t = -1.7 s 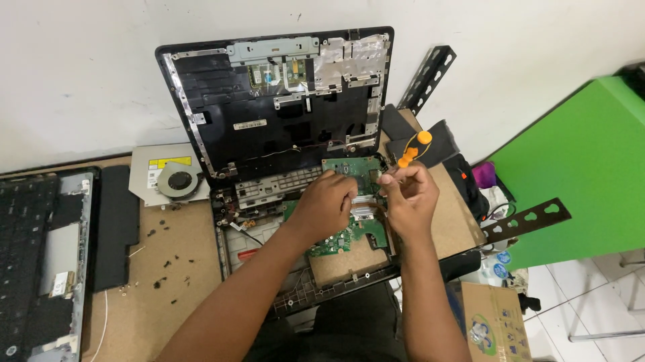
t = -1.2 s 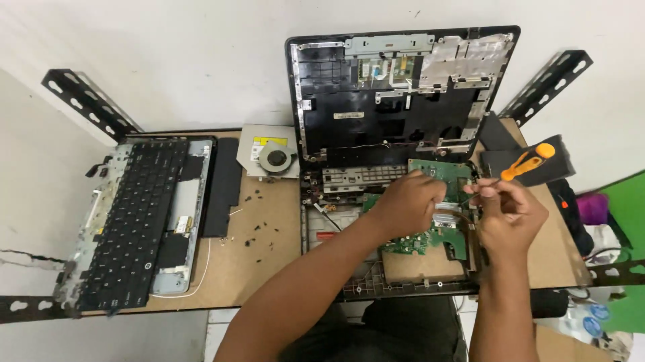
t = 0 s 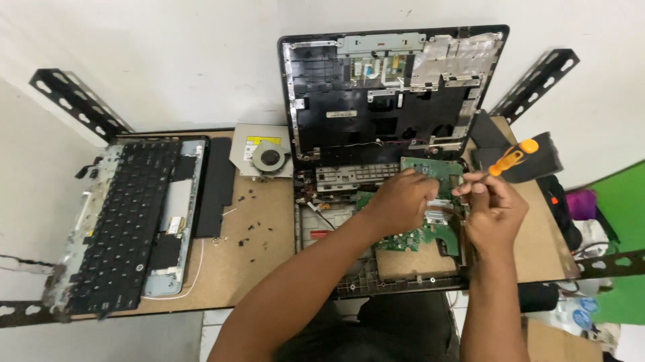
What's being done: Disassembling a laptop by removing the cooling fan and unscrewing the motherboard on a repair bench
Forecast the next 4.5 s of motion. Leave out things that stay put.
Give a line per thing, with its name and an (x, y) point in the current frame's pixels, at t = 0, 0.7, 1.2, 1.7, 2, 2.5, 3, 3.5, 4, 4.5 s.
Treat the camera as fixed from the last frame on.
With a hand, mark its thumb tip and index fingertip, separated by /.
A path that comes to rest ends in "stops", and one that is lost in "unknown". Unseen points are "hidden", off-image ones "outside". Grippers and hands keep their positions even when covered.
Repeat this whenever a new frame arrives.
orange and black screwdriver: (497, 169) (496, 173) (501, 171) (519, 170) (500, 174) (491, 177) (484, 176) (473, 173) (462, 179) (463, 178)
left hand: (419, 199)/(425, 204) (423, 201)/(425, 205) (425, 199)/(427, 204) (429, 199)/(431, 199) (426, 192)/(434, 190) (426, 188)/(432, 188) (426, 186)/(433, 188) (441, 177)/(448, 164) (457, 186)/(459, 181) (457, 187)/(460, 185)
right hand: (477, 178)/(468, 182) (475, 181)/(482, 186) (482, 180)/(476, 183) (490, 182)/(485, 181) (472, 182)/(471, 178) (468, 184)/(465, 181) (460, 185)/(456, 182) (448, 188)/(455, 183) (443, 191)/(447, 196) (441, 188)/(446, 200)

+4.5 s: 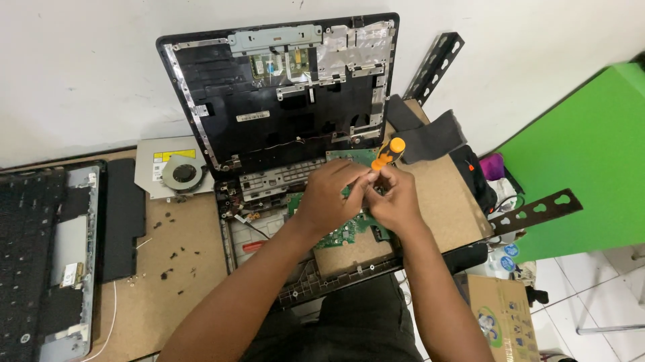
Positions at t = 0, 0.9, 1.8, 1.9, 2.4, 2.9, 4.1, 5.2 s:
orange and black screwdriver: (378, 165) (374, 166) (372, 166) (373, 166) (372, 166) (378, 166) (423, 136) (394, 150)
left hand: (372, 175)/(375, 172) (368, 174)/(373, 169) (368, 176)/(371, 174) (368, 176)/(373, 171) (368, 175)/(371, 170) (368, 176)/(374, 172) (345, 196)/(348, 191) (350, 194)/(345, 190)
right hand: (361, 178)/(367, 189) (361, 181)/(360, 192) (360, 183)/(361, 191) (361, 182)/(361, 189) (355, 179)/(357, 191) (358, 181)/(363, 196) (377, 173)/(379, 166) (364, 193)/(359, 186)

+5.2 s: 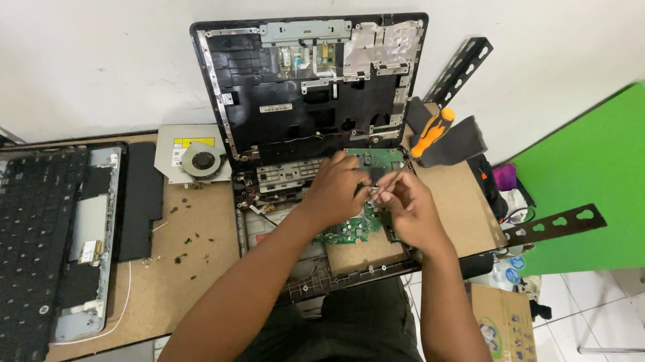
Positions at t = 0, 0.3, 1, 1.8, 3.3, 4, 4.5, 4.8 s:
orange and black screwdriver: (417, 152) (421, 163) (413, 173) (400, 175) (406, 182) (404, 174) stops
left hand: (367, 192)/(362, 189) (367, 192)/(365, 190) (367, 177)/(375, 178) (396, 183)/(394, 182) (399, 190)/(399, 191) (394, 187)/(395, 180) (392, 188)/(398, 183) (395, 192)/(394, 183)
right hand: (383, 193)/(378, 185) (384, 195)/(380, 192) (379, 196)/(375, 194) (378, 196)/(382, 201) (378, 197)/(381, 211) (375, 196)/(376, 199) (378, 198)/(377, 209) (367, 193)/(372, 195)

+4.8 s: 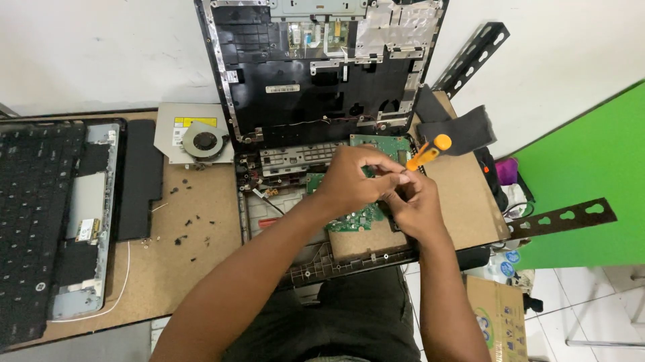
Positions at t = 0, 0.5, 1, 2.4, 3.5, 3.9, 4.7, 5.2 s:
right hand: (374, 180)/(380, 183) (378, 184)/(378, 194) (388, 183)/(390, 189) (390, 187)/(389, 195) (386, 188)/(386, 190) (382, 191)/(389, 189) (386, 187)/(385, 193) (387, 188)/(389, 190)

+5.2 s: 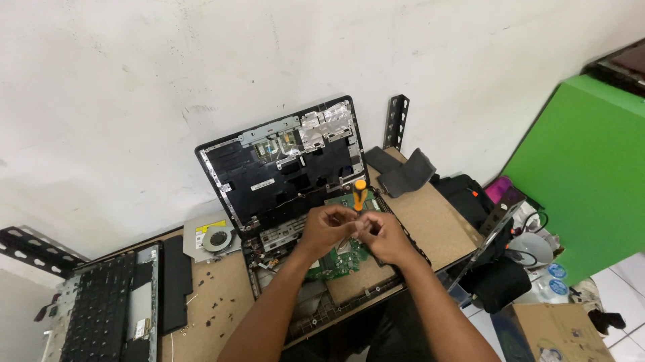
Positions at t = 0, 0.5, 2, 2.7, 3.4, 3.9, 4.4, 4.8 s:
orange and black screwdriver: (358, 206) (404, 191) (352, 194) (349, 202) (353, 204) (369, 193) (452, 184) (423, 173)
left hand: (357, 220)/(356, 215) (346, 222)/(349, 221) (351, 211)/(351, 207) (355, 213)/(354, 210) (356, 214)/(351, 210) (344, 226)/(349, 215) (362, 240)/(363, 216) (363, 235)/(363, 222)
right hand: (353, 230)/(355, 230) (365, 215)/(363, 210) (352, 218)/(350, 217) (354, 217)/(349, 221) (354, 220)/(353, 224) (355, 215)/(351, 220) (398, 193)/(396, 189) (386, 206)/(384, 196)

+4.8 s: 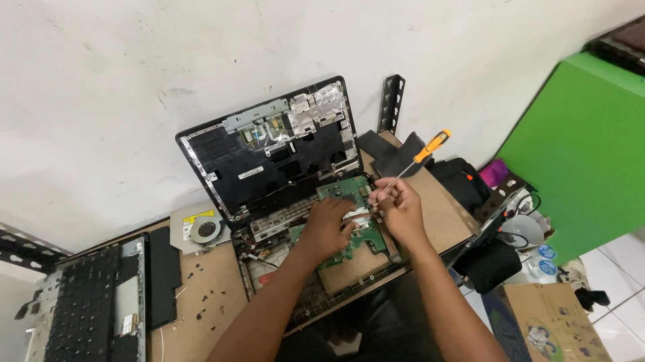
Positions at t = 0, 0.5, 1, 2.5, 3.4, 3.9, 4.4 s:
orange and black screwdriver: (418, 159) (405, 176) (399, 180) (375, 190) (375, 191) (383, 187) (390, 178)
left hand: (356, 224)/(356, 210) (354, 223)/(354, 211) (354, 223)/(353, 213) (372, 203)/(378, 200) (372, 206)/(371, 204) (366, 206)/(368, 202) (364, 227)/(363, 201)
right hand: (380, 194)/(378, 184) (379, 208)/(374, 206) (377, 210)/(370, 211) (369, 212)/(366, 210) (370, 211)/(368, 213) (372, 211)/(372, 218) (375, 208)/(366, 210)

